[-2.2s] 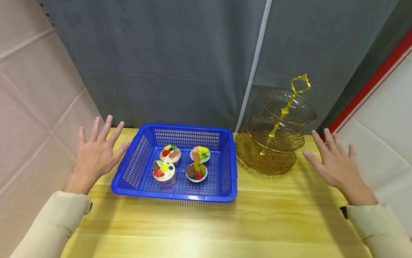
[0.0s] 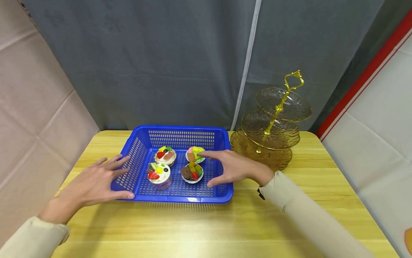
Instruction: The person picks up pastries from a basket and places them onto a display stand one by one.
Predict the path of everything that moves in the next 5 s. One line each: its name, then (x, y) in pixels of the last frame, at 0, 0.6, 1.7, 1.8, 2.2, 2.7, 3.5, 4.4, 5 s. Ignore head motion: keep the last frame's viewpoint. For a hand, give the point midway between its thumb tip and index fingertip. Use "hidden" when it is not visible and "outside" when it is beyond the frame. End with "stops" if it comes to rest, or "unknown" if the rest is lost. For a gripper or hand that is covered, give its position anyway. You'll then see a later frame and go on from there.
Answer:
chocolate cupcake with swirl and fruit: (192, 173) (192, 173) (190, 175) (190, 175) (190, 175) (190, 176) (190, 167) (224, 139) (269, 115)
right hand: (202, 170) (194, 174) (189, 178) (188, 178) (188, 177) (189, 178) (188, 170) (223, 142) (269, 117)

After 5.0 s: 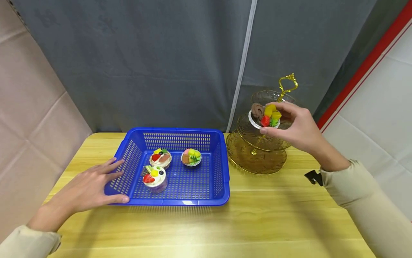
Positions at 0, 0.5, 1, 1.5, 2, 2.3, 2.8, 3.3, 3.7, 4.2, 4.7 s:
chocolate cupcake with swirl and fruit: (265, 117) (287, 103) (293, 104) stops
right hand: (265, 119) (289, 104) (296, 104) (295, 106) (303, 91) (287, 95) (241, 112) (211, 137) (201, 144) (193, 152) (189, 155)

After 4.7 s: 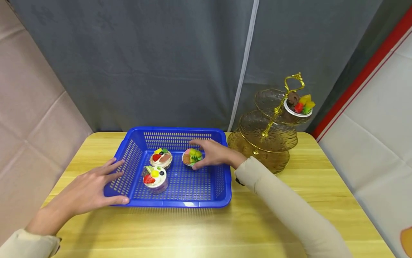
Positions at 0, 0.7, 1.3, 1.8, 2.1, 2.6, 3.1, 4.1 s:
cupcake with wafer and yellow-green fruit: (192, 157) (192, 157) (192, 161) (191, 160) (192, 154) (199, 147) (212, 139) (263, 100)
right hand: (190, 156) (190, 160) (190, 163) (189, 162) (189, 156) (195, 149) (209, 140) (261, 99)

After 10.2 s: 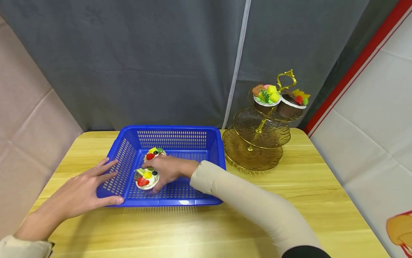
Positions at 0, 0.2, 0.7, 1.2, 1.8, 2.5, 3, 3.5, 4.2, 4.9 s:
pink cupcake with white cream and fruit: (147, 179) (146, 181) (145, 183) (146, 170) (165, 146) (206, 133) (224, 131) (236, 127) (252, 126) (266, 128)
right hand: (146, 182) (145, 184) (146, 185) (144, 173) (162, 149) (203, 134) (222, 132) (235, 127) (251, 126) (266, 126)

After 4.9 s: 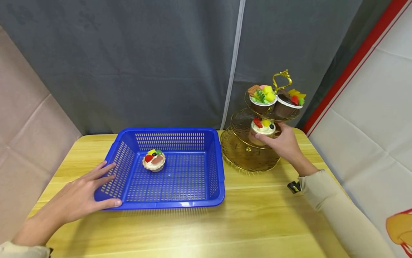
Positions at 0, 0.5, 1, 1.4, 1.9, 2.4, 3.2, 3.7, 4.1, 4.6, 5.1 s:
pink cupcake with white cream and fruit: (263, 128) (273, 129) stops
right hand: (263, 126) (274, 128) (278, 126) (280, 128) (275, 137) (240, 144) (192, 147) (170, 150) (165, 149) (159, 149) (149, 152)

